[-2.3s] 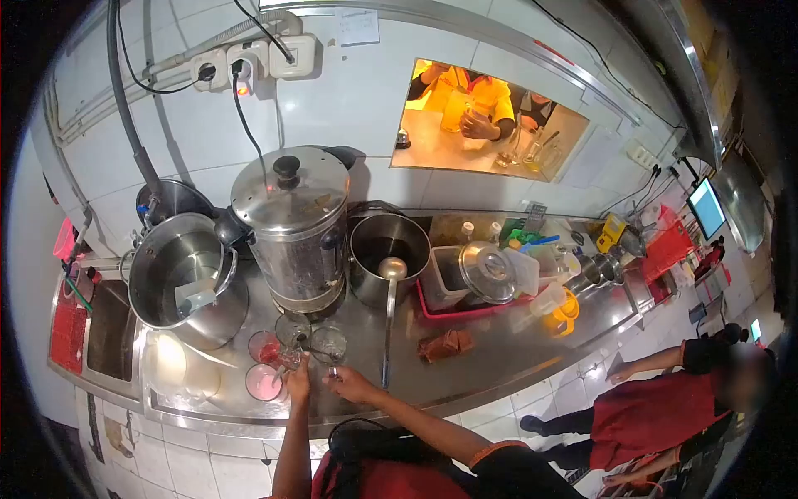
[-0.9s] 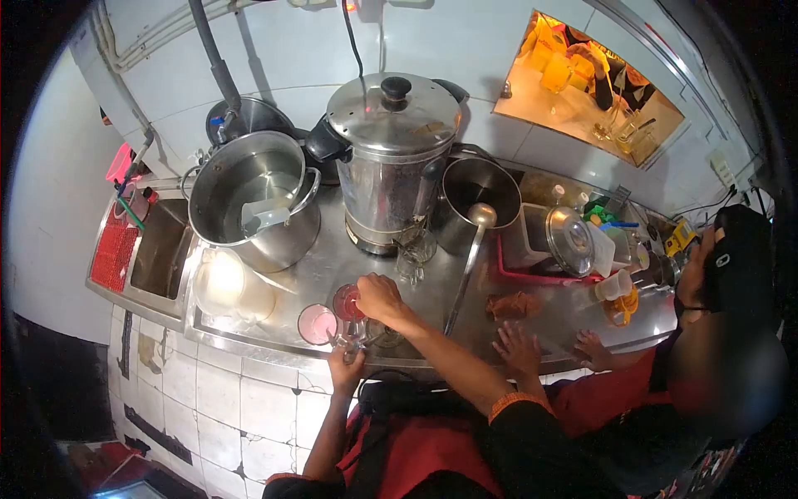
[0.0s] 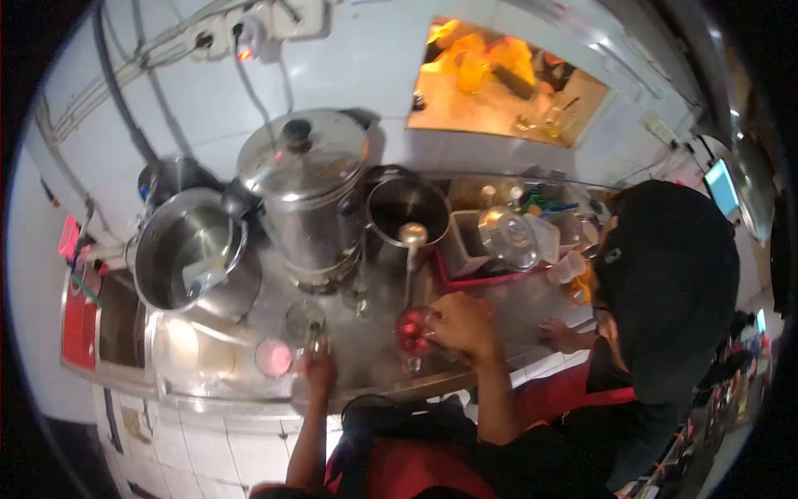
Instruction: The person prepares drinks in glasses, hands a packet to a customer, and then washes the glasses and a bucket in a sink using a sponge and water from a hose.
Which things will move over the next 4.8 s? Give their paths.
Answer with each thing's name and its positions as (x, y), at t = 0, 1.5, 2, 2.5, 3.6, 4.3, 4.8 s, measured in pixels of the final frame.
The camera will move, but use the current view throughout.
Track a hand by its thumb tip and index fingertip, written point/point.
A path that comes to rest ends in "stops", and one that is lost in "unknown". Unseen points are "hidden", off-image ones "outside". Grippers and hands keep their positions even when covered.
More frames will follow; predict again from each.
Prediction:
glass mug with red drink: (413, 332) (374, 291) stops
clear glass mug: (305, 324) (284, 315) stops
left hand: (329, 355)/(322, 344) (322, 336)/(313, 338) (286, 372)/(271, 366) (261, 351)/(259, 343) (277, 327)/(276, 321) (306, 365)/(303, 364) (385, 382)/(377, 375)
right hand: (431, 317)/(437, 317) (387, 294)/(391, 292) (361, 282)/(368, 284) (268, 306)/(273, 304) (290, 292)/(299, 289) (372, 306)/(372, 304) (449, 349)/(451, 342)

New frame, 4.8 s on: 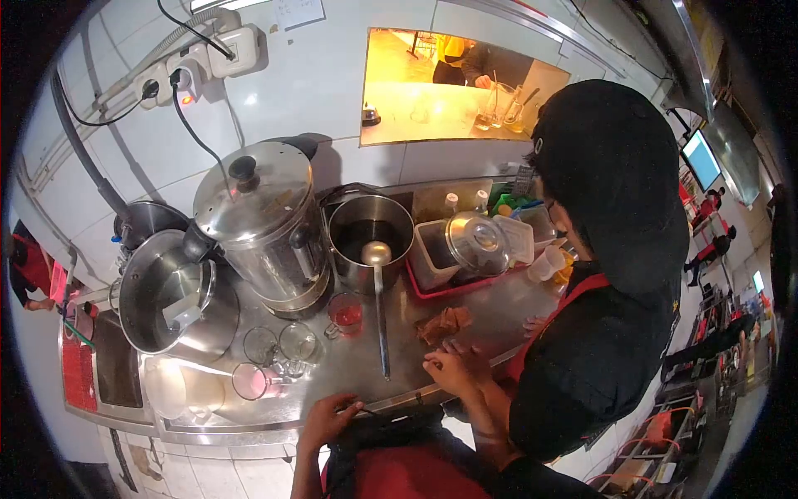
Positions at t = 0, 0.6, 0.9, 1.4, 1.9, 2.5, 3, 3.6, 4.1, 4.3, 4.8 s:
glass mug with yellow drink: (516, 117) (516, 117) (516, 117) (516, 117) (519, 116) (547, 184) (384, 333) (352, 363) (327, 377) (325, 379) (314, 377)
left hand: (361, 404)/(354, 397) (359, 388)/(357, 384) (354, 389)/(348, 379) (356, 372)/(353, 369) (363, 373)/(360, 370) (355, 405)/(346, 394) (307, 398)/(306, 395) (309, 394)/(281, 382) (326, 407)/(281, 382) (321, 403)/(281, 380) (330, 397)/(286, 376)
right hand: (426, 364)/(428, 356) (460, 269)/(456, 270) (493, 164)/(485, 167) (537, 110)/(546, 103) (534, 110)/(535, 113) (539, 188)/(547, 191) (411, 330)/(411, 328) (355, 393)/(356, 394) (315, 412)/(309, 393) (324, 430)/(321, 415) (314, 366)/(316, 358)

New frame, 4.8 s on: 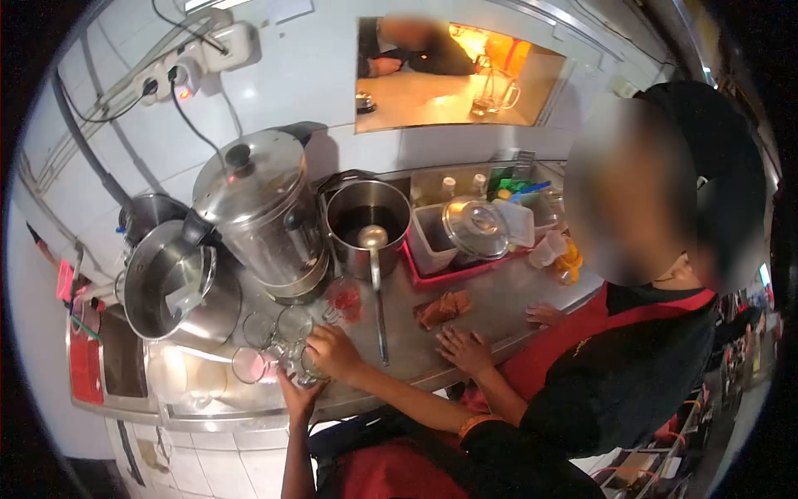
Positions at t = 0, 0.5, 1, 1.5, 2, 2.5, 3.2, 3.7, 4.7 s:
glass mug with yellow drink: (312, 362) (293, 363) stops
tall glass mug with pale drink: (496, 92) (496, 92) (496, 92) (496, 92) (496, 92) (502, 91) (515, 207) (370, 351) (356, 325)
left hand: (327, 381)/(284, 360) (301, 371)/(286, 360) (299, 362)/(293, 357) (286, 370)/(278, 367) (304, 357)/(287, 349) (302, 350)/(286, 347) (287, 375)/(270, 373) (270, 370)/(265, 368) (272, 366)/(265, 364)
right hand: (309, 348)/(311, 341) (298, 331)/(299, 325) (281, 343)/(277, 333) (434, 273)/(432, 268) (514, 103)/(521, 95) (506, 81)/(511, 97) (539, 206)/(534, 211) (387, 356)/(384, 360) (345, 361)/(354, 361)

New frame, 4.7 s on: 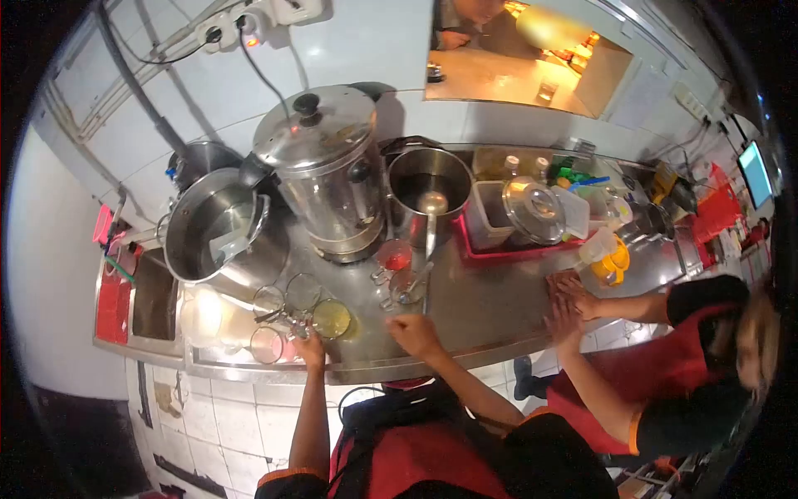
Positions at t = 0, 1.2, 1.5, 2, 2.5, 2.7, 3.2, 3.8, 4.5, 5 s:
small glass with amber drink: (546, 91) (546, 91) (546, 91) (546, 91) (545, 90) (541, 92) (474, 259) (403, 335) stops
left hand: (310, 321)/(303, 319) (314, 327)/(306, 318) (311, 324)/(301, 318) (323, 353)/(304, 347) (429, 446)/(430, 448) (413, 431)/(413, 432) (382, 420)/(382, 419) (327, 458)/(328, 457) (317, 453)/(319, 452) (327, 464)/(330, 464)
right hand: (388, 323)/(396, 325) (282, 321)/(282, 314) (428, 288)/(422, 282) (563, 124)/(570, 119) (538, 87)/(545, 85) (536, 88)/(547, 86) (476, 269)/(469, 244) (398, 349)/(398, 322) (275, 331)/(255, 315) (260, 313)/(263, 308)

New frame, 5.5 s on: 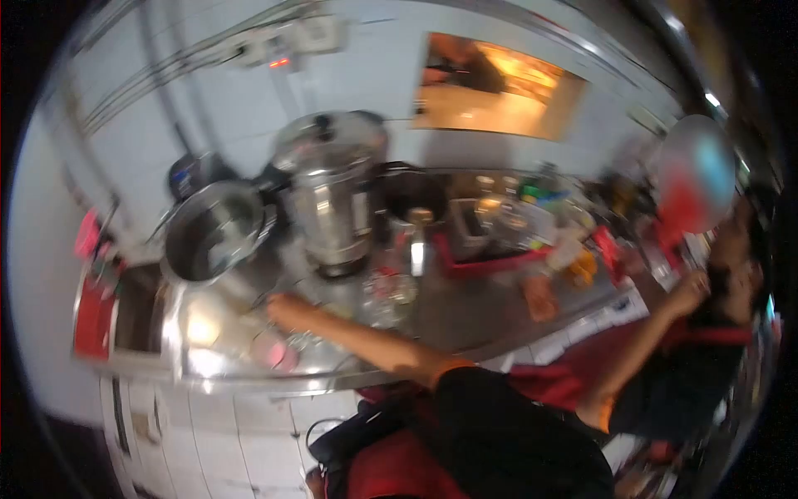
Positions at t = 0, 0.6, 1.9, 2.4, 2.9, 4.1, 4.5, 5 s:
metal spoons: (261, 303) hidden (246, 389) hidden hidden hidden hidden (282, 476)
left hand: (321, 460)/(318, 459) (302, 447)/(300, 445) (239, 382)/(249, 393) (239, 439)/(246, 440) (273, 445)/(277, 448) (317, 462)/(318, 468) (314, 466)/(313, 472) (293, 479)/(292, 485)
right hand: (280, 319)/(278, 318) (279, 320)/(278, 320) (325, 412)/(308, 401) (471, 323)/(473, 315) (479, 326)/(487, 318) (478, 326)/(486, 317) (477, 326)/(486, 318) (462, 366)/(469, 354)

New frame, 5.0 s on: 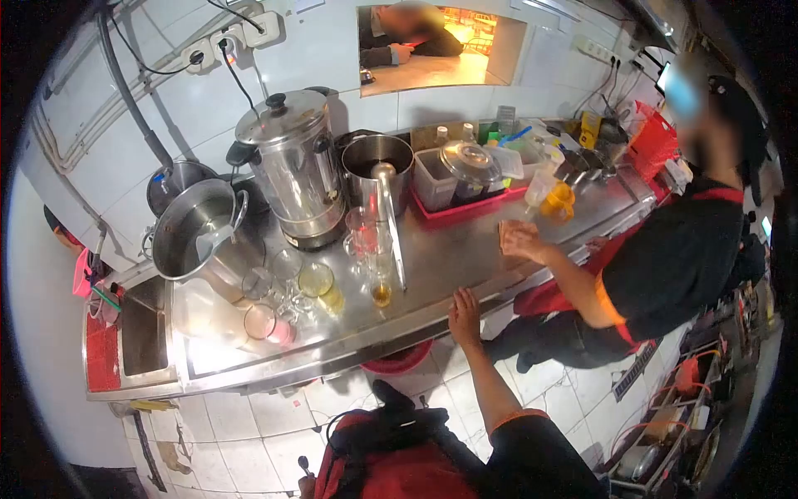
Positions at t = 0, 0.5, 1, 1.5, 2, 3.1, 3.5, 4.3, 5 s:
metal spoons: (304, 467) (235, 485) (86, 348) (91, 304) hidden hidden hidden hidden hidden
left hand: (316, 466)/(315, 474) (240, 488)/(245, 489) (92, 357)/(97, 362) (86, 308)/(87, 311) (110, 335)/(110, 332) (321, 337)/(305, 322) (309, 303)/(291, 295) (297, 308)/(293, 302) (299, 311)/(290, 305)
right hand: (455, 308)/(459, 295) (468, 442)/(471, 442) (302, 395)/(297, 395) (272, 380)/(265, 381) (327, 493)/(327, 495) (457, 451)/(455, 452) (456, 476)/(457, 476) (451, 486)/(448, 489) (459, 487)/(458, 488)

